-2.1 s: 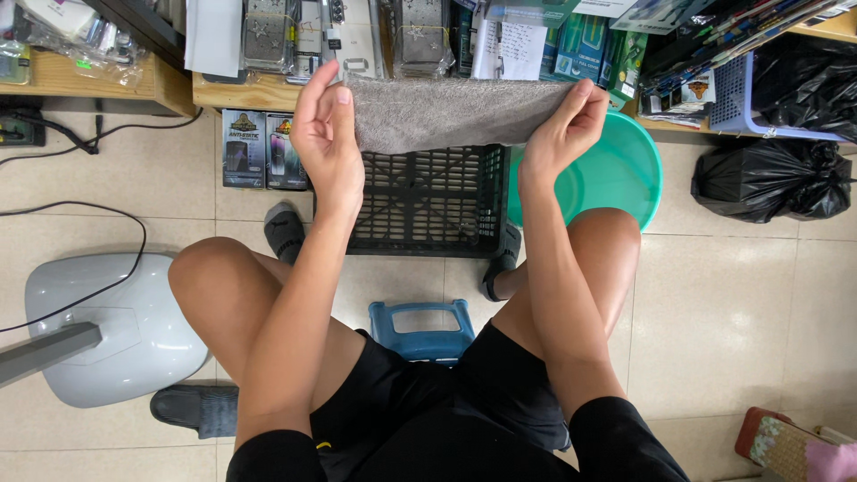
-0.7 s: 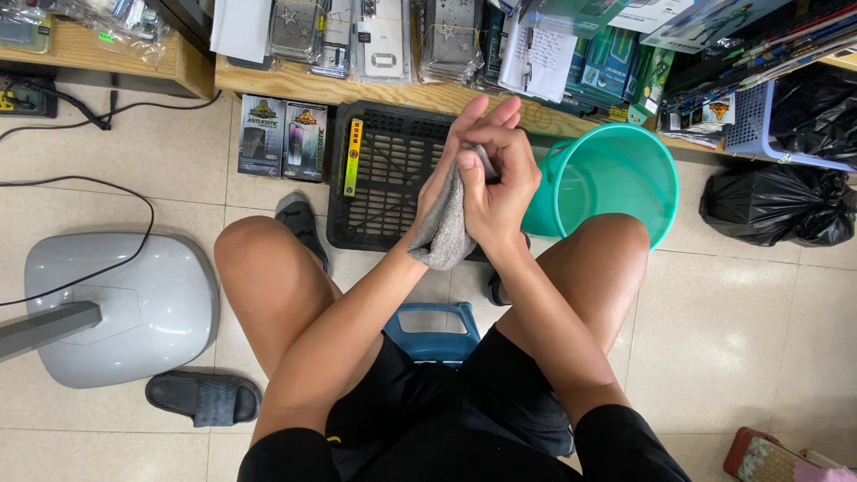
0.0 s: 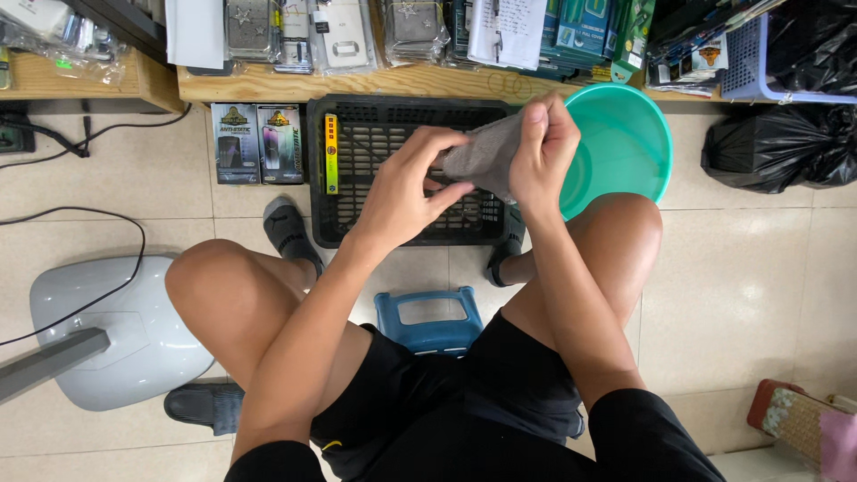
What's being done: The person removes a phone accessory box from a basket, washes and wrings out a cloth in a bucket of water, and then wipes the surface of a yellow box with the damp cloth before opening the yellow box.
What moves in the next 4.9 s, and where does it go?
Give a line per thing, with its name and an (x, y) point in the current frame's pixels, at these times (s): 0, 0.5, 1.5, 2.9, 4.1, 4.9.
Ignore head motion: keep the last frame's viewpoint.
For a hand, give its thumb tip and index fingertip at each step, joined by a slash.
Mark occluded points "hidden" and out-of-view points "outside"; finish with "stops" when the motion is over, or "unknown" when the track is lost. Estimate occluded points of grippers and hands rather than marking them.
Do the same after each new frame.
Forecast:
grey cloth: (487, 157) (495, 173) (450, 122) (444, 94) (462, 110) (446, 124)
left hand: (475, 194)/(471, 145) (465, 179)/(436, 177) (417, 109)/(414, 65) (413, 116)/(422, 94) (428, 124)/(408, 86) (377, 114)/(445, 88)
right hand: (539, 105)/(526, 135) (522, 166)/(544, 150) (501, 115)/(497, 112) (435, 173)/(438, 135) (562, 124)/(489, 91) (478, 186)/(460, 95)

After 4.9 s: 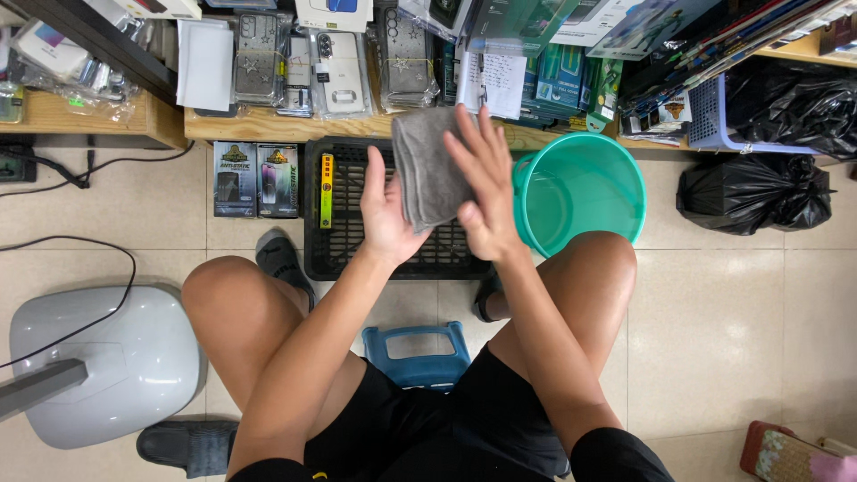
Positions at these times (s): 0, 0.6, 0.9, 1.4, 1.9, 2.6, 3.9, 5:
grey cloth: (431, 166) (459, 160) (501, 147) (582, 140) (573, 152) (486, 181) (469, 145) (464, 175)
yellow box: (325, 190) (325, 190) (325, 190) (325, 180) (343, 179) (398, 148) (440, 223) (421, 194)
left hand: (369, 156)/(431, 135) (374, 137)/(416, 113) (375, 139)/(367, 131) (359, 201)/(333, 178) (361, 203)/(339, 161) (391, 139)/(333, 89) (449, 190)/(449, 153) (432, 160)/(403, 127)
right hand: (460, 223)/(443, 141) (512, 166)/(464, 140) (550, 147)/(513, 127) (656, 160)/(601, 112) (637, 159)/(594, 127) (502, 192)/(476, 177) (462, 156)/(469, 115) (438, 193)/(455, 146)

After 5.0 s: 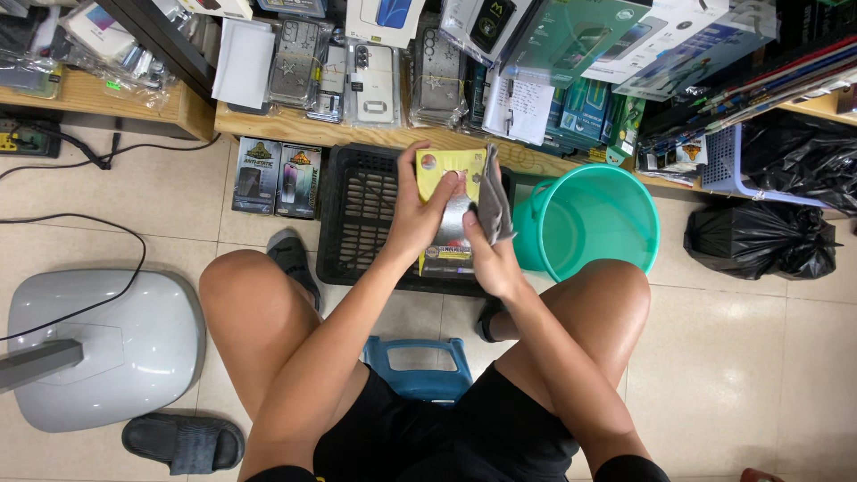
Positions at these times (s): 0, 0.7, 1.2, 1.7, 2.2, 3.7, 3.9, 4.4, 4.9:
grey cloth: (494, 198) (480, 241) (438, 240) (501, 172) (473, 239) (504, 200) (510, 196) (475, 203) (538, 189)
yellow box: (450, 212) (414, 166) (404, 198) (466, 260) (401, 180) (456, 214) (466, 212) (412, 173) (408, 160)
left hand: (464, 180)/(438, 146) (388, 141)/(361, 126) (381, 144)/(388, 124) (475, 206)/(483, 175) (337, 140)/(357, 109) (472, 214)/(467, 193) (474, 217)/(468, 196) (392, 145)/(359, 139) (368, 136)/(349, 149)
right hand: (467, 213)/(488, 169) (452, 238)/(473, 202) (426, 273)/(424, 209) (521, 182)/(502, 152) (479, 221)/(456, 213) (509, 214)/(489, 169) (521, 192)/(505, 170) (480, 209)/(476, 183) (551, 213)/(547, 200)

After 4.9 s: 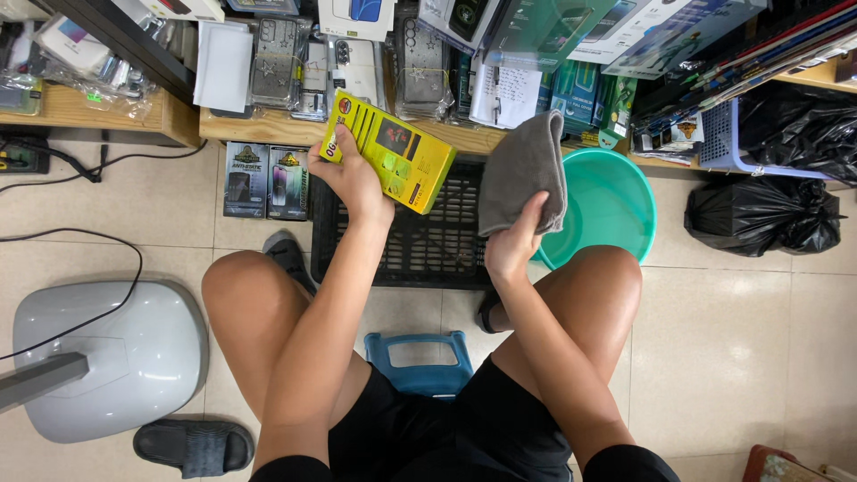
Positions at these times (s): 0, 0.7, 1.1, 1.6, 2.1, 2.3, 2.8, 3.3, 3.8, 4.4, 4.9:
grey cloth: (524, 174) (392, 262) (522, 207) (439, 220) (443, 216) (477, 181) (592, 176) (643, 204) (630, 180) (624, 204) (617, 192)
yellow box: (388, 153) (358, 144) (374, 149) (399, 155) (441, 184) (453, 235) (442, 192) (426, 189) stops
left hand: (343, 131)/(327, 145) (313, 126)/(312, 144) (316, 131)/(314, 131) (343, 138)/(396, 134) (419, 168)/(454, 180) (453, 198)/(486, 210) (439, 186)/(444, 157) (415, 180)/(426, 165) (411, 178)/(420, 167) (420, 178)/(425, 164) (425, 175)/(421, 151)
right hand: (537, 198)/(534, 184) (394, 286)/(381, 240) (541, 216)/(552, 215) (429, 232)/(421, 201) (432, 248)/(429, 184) (470, 207)/(480, 146) (621, 171)/(619, 172) (666, 150)/(680, 195) (678, 151)/(678, 177) (717, 153)/(699, 180) (664, 159)/(642, 164)

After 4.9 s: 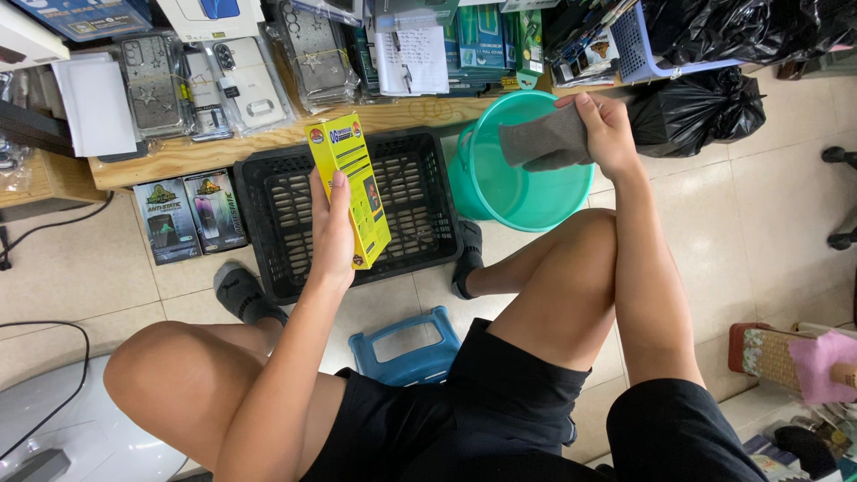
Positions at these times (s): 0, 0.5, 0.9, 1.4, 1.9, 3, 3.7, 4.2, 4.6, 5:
grey cloth: (546, 138) (498, 179) stops
yellow box: (351, 190) (350, 193) (381, 217) (350, 185) (331, 189) (356, 190) (344, 186) (344, 179) (326, 186) (360, 104)
left hand: (345, 176)/(336, 151) (343, 181)/(335, 156) (373, 204)/(381, 176) (378, 209)/(325, 151) (366, 217)/(350, 157) (383, 208)/(347, 158) (384, 203)/(323, 139) (390, 212)/(325, 140) (377, 208)/(367, 153) (374, 176)/(269, 133)
right hand: (582, 93)/(563, 104) (586, 99)/(582, 90) (403, 184)/(399, 143) (362, 210)/(380, 187) (381, 199)/(381, 171) (385, 180)/(365, 165) (375, 217)/(362, 173) (389, 197)/(376, 167) (366, 194)/(373, 154) (416, 136)/(413, 119)

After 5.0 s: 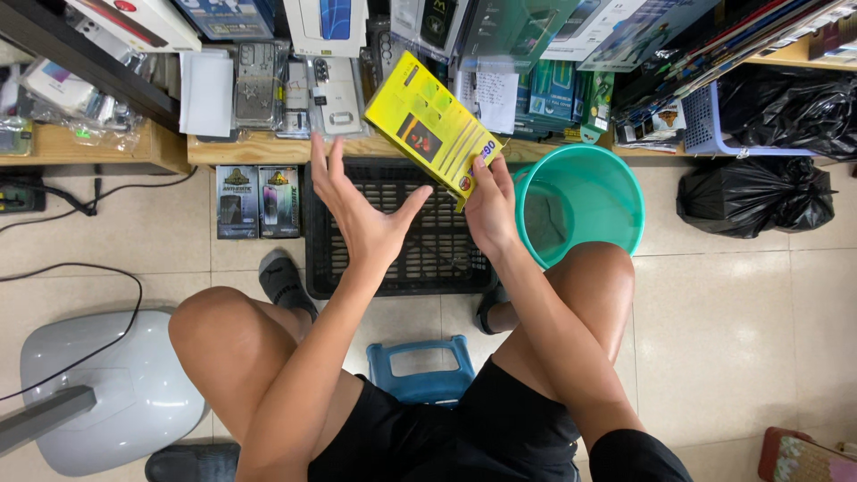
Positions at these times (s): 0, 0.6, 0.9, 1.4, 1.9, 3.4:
yellow box: (433, 126) (381, 135) (291, 119) (355, 156) (383, 255) (413, 238)
stack of white sleeves: hidden (459, 172) (449, 146) (502, 139) (488, 141) (477, 161)
left hand: (434, 191)/(353, 137) (418, 183)/(402, 151) (310, 153)/(323, 138) (318, 159)/(351, 167) (398, 256)/(374, 257) (333, 169)/(344, 159)
right hand: (477, 163)/(476, 147) (465, 163)/(448, 160) (494, 150)/(485, 152) (543, 132)/(524, 141) (548, 135)/(533, 144) (518, 135)/(504, 150)

